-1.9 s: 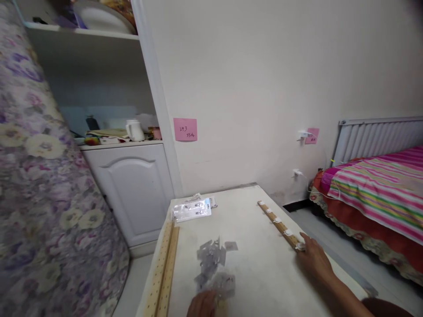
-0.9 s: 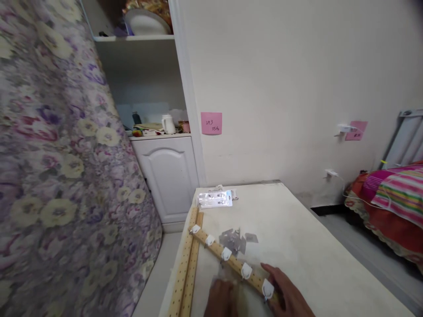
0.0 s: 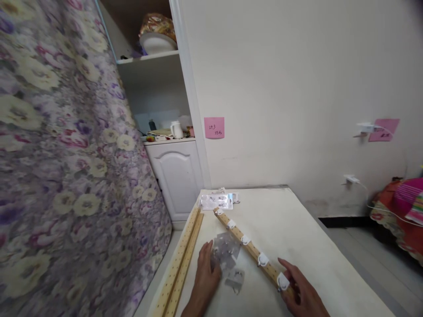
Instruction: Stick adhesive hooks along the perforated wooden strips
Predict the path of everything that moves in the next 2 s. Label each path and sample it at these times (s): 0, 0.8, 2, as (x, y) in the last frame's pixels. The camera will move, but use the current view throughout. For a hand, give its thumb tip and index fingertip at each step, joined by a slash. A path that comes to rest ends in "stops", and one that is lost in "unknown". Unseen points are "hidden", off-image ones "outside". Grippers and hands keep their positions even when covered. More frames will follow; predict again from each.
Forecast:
perforated wooden strip: (251, 248) (210, 265) (208, 273)
left hand: (214, 264)/(212, 243) (224, 272)/(226, 269) (215, 274)/(216, 266)
right hand: (286, 291)/(278, 261) (253, 296)/(243, 278) (266, 280)/(262, 274)

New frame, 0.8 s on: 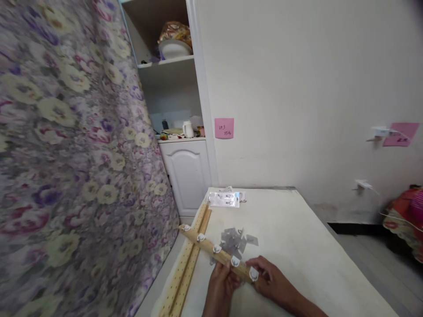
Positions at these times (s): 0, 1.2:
left hand: (230, 261)/(232, 258) (222, 261)/(223, 255)
right hand: (257, 285)/(248, 268) (269, 273)/(266, 267)

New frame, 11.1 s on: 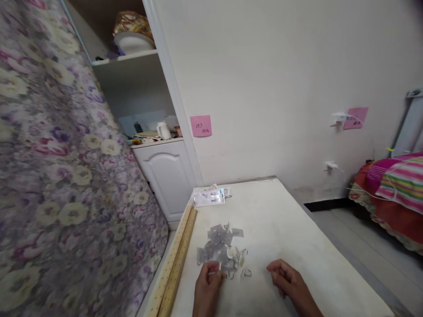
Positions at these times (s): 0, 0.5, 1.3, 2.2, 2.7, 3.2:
white adhesive hook: (219, 266) (242, 255) (247, 254) stops
left hand: (219, 270)/(218, 265) (243, 259)/(243, 256) (211, 263)/(215, 261) (229, 262)/(235, 260) unknown

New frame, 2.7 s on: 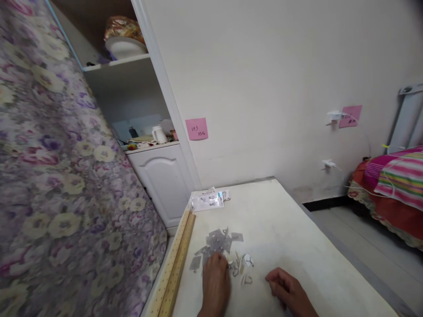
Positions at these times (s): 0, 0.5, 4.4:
right hand: (269, 283)/(268, 284) (269, 283)/(268, 284) (255, 256)/(244, 299)

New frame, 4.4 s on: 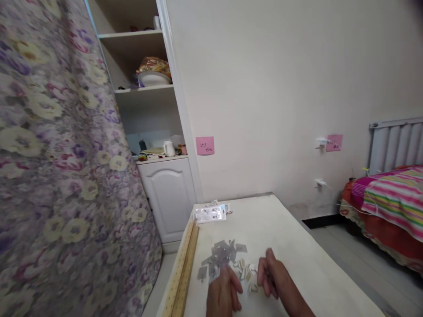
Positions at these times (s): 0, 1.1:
left hand: (224, 267)/(243, 295) (212, 235)/(226, 261)
right hand: (268, 248)/(260, 285) (267, 221)/(260, 253)

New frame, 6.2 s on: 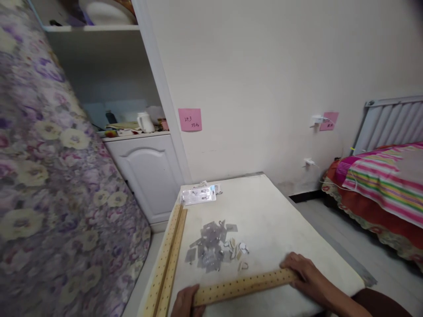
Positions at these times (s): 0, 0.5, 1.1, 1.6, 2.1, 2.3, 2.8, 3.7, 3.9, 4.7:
perforated wooden strip: (245, 285) (254, 286) (255, 286) (254, 289) (256, 290) (256, 291) (258, 290) (260, 290) (260, 289) (263, 291)
white adhesive hook: (243, 266) (243, 266) (242, 267) (243, 272) (215, 292) (210, 297) (202, 304) stops
right hand: (300, 283)/(282, 272) (273, 277)/(265, 270) (248, 272)/(246, 272) (246, 274)/(244, 276) (223, 295)/(222, 296) (218, 298)/(215, 300) (212, 306)/(208, 309) (208, 315)/(205, 315) (207, 300)/(203, 291) (200, 294)/(197, 298)

